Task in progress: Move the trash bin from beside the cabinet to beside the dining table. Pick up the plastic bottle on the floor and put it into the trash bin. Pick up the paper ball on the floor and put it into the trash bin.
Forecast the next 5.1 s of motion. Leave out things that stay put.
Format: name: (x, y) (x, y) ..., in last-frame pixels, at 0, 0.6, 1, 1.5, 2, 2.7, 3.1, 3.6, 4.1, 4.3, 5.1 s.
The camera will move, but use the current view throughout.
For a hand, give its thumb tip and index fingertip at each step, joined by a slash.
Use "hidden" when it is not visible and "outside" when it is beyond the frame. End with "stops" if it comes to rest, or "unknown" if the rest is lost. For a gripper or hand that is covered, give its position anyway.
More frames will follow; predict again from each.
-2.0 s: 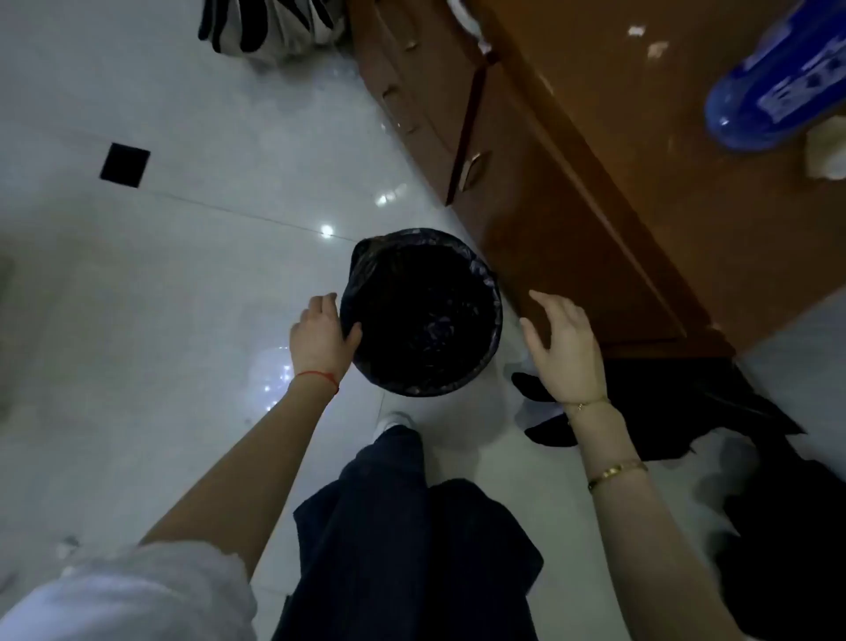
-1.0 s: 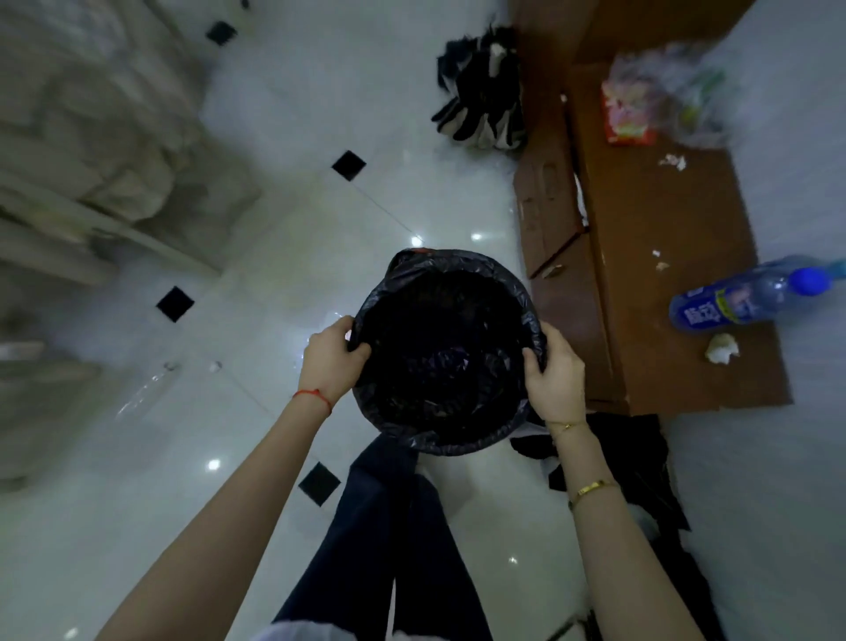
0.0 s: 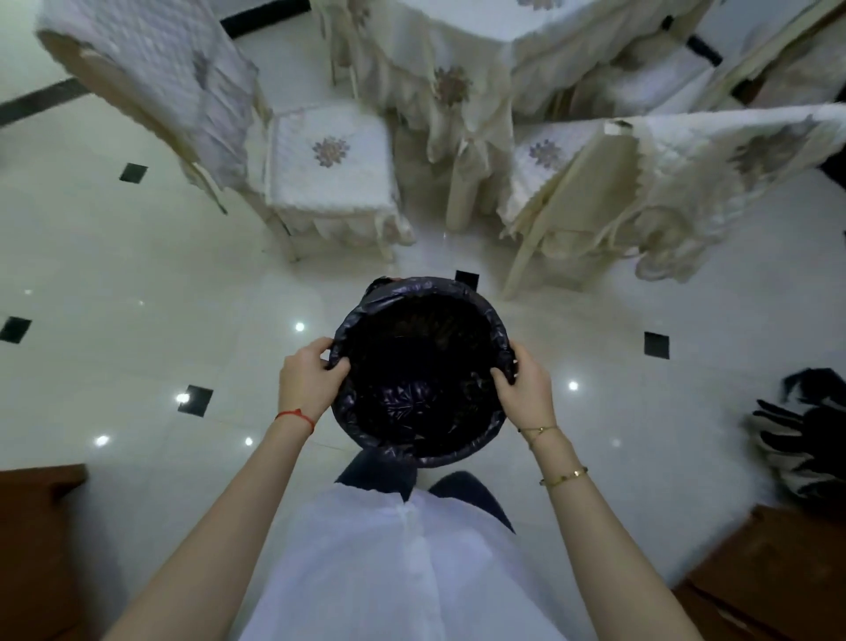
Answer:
trash bin with black liner: (422, 370) (380, 260) (354, 272) (340, 291) (343, 292) (379, 263) (395, 255) (370, 279) (374, 323) (374, 328) (412, 289)
clear plastic bottle with red neck ring: (397, 305) (397, 305) (397, 305) (397, 305) (401, 295) (378, 263) (386, 272) (372, 289) (379, 332) (379, 334) (409, 301)
small white paper ball: (436, 342) (436, 342) (436, 342) (436, 342) (436, 342) (436, 342) (436, 342) (436, 342) (436, 342) (435, 337) (442, 285)
left hand: (343, 360)/(346, 354) (327, 280)/(327, 278) (322, 297)/(322, 297) (318, 316)/(316, 314) (321, 318)/(318, 315) (346, 282)/(346, 283) (361, 274)/(359, 274) (339, 301)/(338, 302) (347, 342)/(346, 339) (348, 345)/(345, 342) (372, 306)/(372, 304)
right hand: (496, 369)/(500, 341) (429, 239)/(423, 217) (383, 243)/(384, 229) (403, 299)/(402, 285) (398, 303)/(398, 289) (397, 273)/(390, 247) (400, 272)/(398, 252) (434, 284)/(436, 273) (433, 336)/(436, 326) (432, 340)/(433, 333) (439, 281)/(438, 278)

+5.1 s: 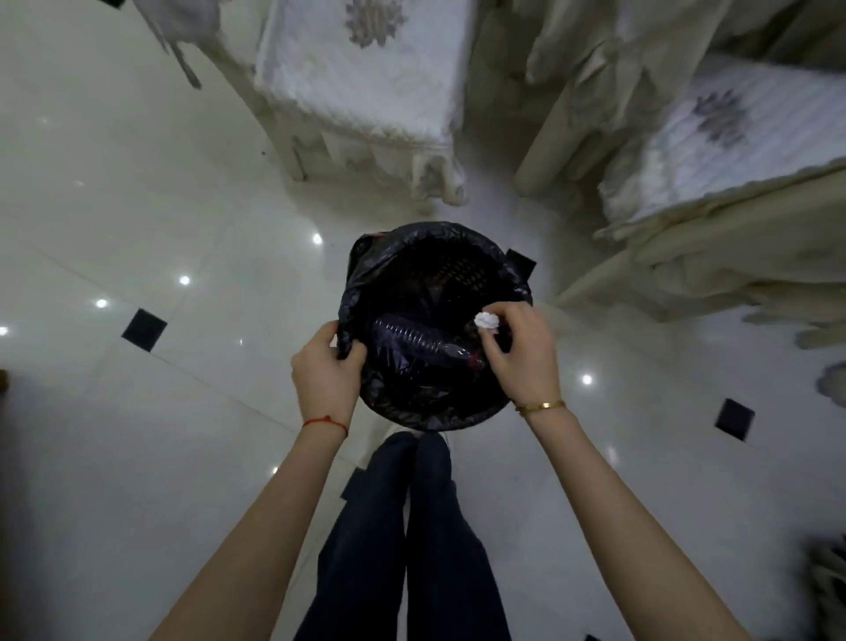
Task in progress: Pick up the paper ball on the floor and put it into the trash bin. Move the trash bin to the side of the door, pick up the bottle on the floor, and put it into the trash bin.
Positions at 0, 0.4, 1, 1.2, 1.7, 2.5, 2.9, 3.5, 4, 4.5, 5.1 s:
trash bin with black liner: (434, 325) (592, 407) outside outside outside outside outside outside outside outside outside
clear plastic bottle with red neck ring: (423, 344) (554, 438) outside outside outside outside outside outside outside outside outside
small white paper ball: (486, 321) (559, 383) hidden hidden hidden hidden hidden hidden hidden hidden outside
left hand: (357, 339)/(359, 335) (440, 379)/(446, 369) outside outside outside outside outside outside outside outside outside
right hand: (484, 324)/(484, 318) (729, 447)/(803, 408) outside outside outside outside outside outside outside outside outside

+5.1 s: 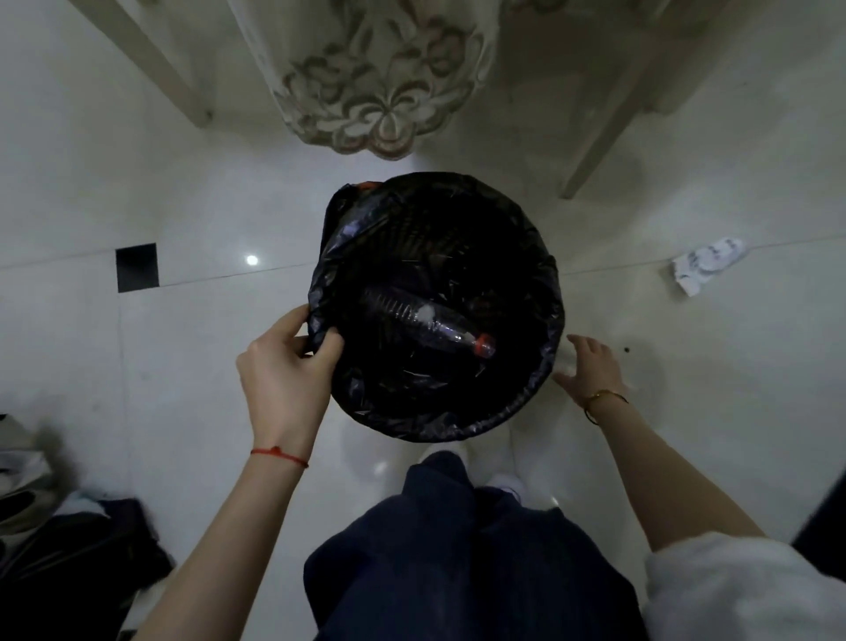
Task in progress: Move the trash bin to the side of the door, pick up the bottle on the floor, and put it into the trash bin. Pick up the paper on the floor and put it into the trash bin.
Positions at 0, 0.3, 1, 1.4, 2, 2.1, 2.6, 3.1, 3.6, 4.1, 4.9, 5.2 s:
trash bin with black liner: (436, 307) (442, 301) hidden hidden outside outside (753, 168) (752, 163) (793, 165) outside hidden hidden
clear plastic bottle with red neck ring: (430, 322) (440, 318) outside outside outside outside (759, 181) (762, 171) (804, 180) outside hidden hidden
clear plastic bottle with green cap: hidden (575, 354) outside outside outside (781, 202) (631, 200) (623, 196) (644, 195) outside hidden hidden
crumpled printed paper slip: (707, 264) (707, 264) (707, 264) (707, 264) (707, 264) (707, 264) (707, 264) (705, 270) (773, 206) outside hidden hidden
left hand: (334, 325)/(333, 307) (336, 321)/(334, 299) (685, 369)/(638, 402) unknown

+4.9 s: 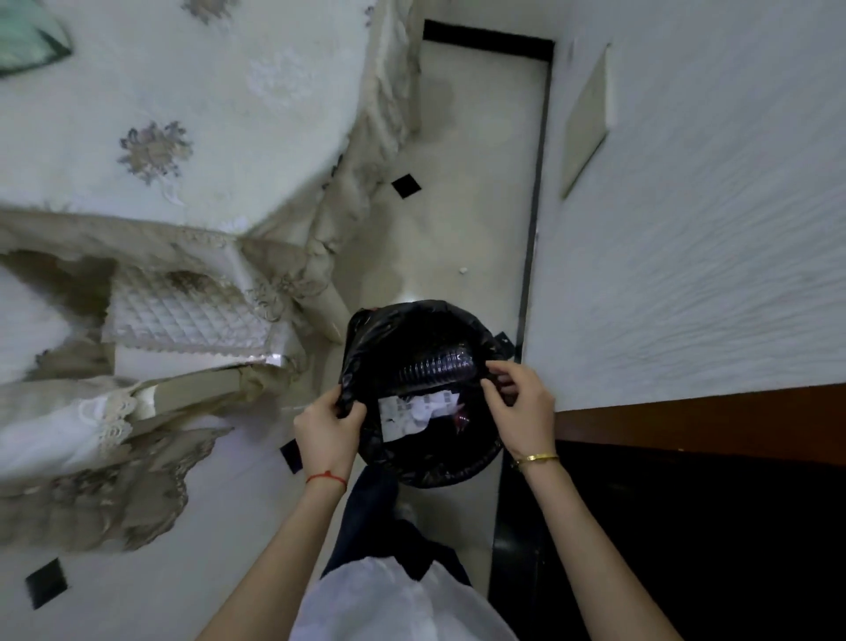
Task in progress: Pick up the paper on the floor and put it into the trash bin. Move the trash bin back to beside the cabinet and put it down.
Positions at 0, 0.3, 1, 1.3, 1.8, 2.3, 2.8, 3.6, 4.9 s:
trash bin with black liner: (427, 393) (435, 309) (436, 209) (425, 228) (413, 230) (416, 225) (416, 229) (472, 163) (429, 252)
clear plastic bottle with red neck ring: (452, 415) (462, 331) (457, 219) (443, 235) (429, 237) (433, 232) (432, 234) (490, 176) (474, 258)
clear plastic bottle with green cap: (432, 367) (438, 287) (437, 196) (425, 218) (413, 222) (415, 216) (416, 221) (472, 151) (422, 220)
crumpled printed paper slip: (416, 412) (427, 342) (428, 240) (419, 253) (408, 251) (411, 247) (413, 250) (465, 200) (428, 291)
left hand: (358, 401)/(358, 413) (374, 320)/(374, 325) (398, 222)/(401, 226) (396, 238)/(398, 243) (388, 237)/(386, 240) (389, 233)/(389, 235) (390, 237)/(391, 234) (434, 169)/(434, 172) (361, 300)/(366, 309)
right hand: (486, 381)/(487, 365) (503, 297)/(506, 284) (497, 195)/(501, 189) (482, 229)/(485, 224) (458, 267)/(459, 261) (467, 261)/(469, 257) (460, 268)/(461, 268) (500, 166)/(505, 154) (489, 195)/(486, 183)

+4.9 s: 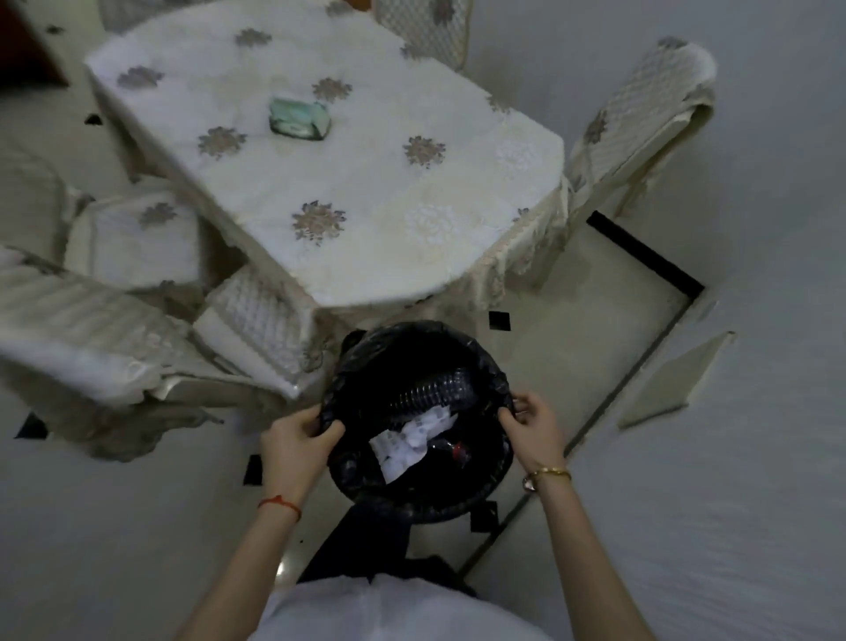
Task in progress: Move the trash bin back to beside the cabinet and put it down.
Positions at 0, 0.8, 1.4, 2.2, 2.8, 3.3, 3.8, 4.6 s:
trash bin with black liner: (418, 420) outside outside outside outside outside outside outside
clear plastic bottle with red neck ring: (447, 451) outside outside outside outside outside outside hidden
clear plastic bottle with green cap: (430, 394) outside outside outside outside outside outside hidden
crumpled printed paper slip: (411, 441) outside outside outside outside outside outside outside
left hand: (340, 422)/(336, 432) outside outside outside outside outside outside outside
right hand: (499, 408)/(503, 397) outside outside outside outside outside outside outside

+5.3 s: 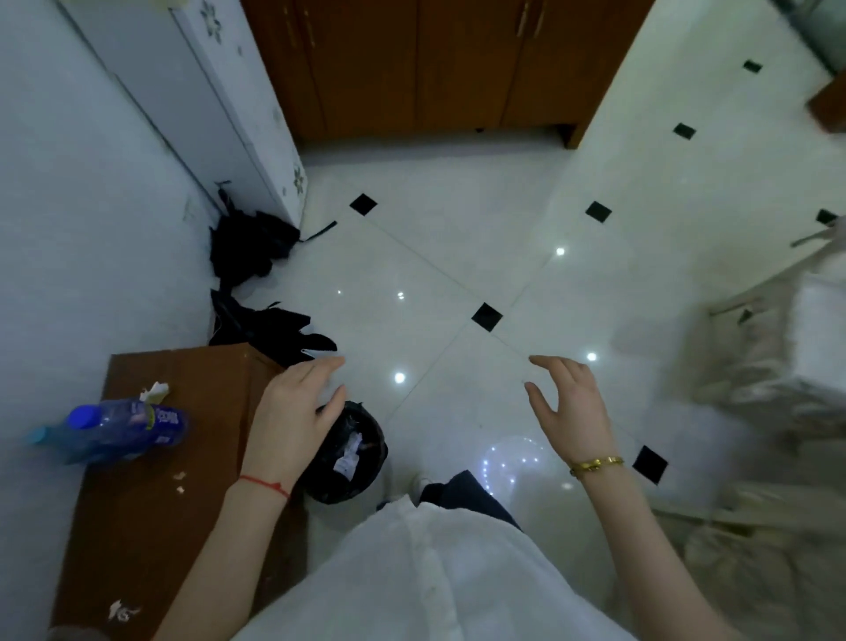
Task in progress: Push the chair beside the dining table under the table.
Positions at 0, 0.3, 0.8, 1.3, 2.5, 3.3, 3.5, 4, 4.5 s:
dining chair with white quilted cover: (800, 330) (800, 330) (800, 330) (800, 330) (800, 330) (800, 330) outside outside outside
left hand: (340, 391)/(342, 362) (401, 338)/(408, 316) (605, 210)/(614, 191) (727, 117)/(736, 106) outside outside outside outside outside
right hand: (531, 386)/(534, 361) (586, 385)/(593, 364) (757, 287)/(765, 275) (835, 204)/(845, 198) outside outside outside outside outside

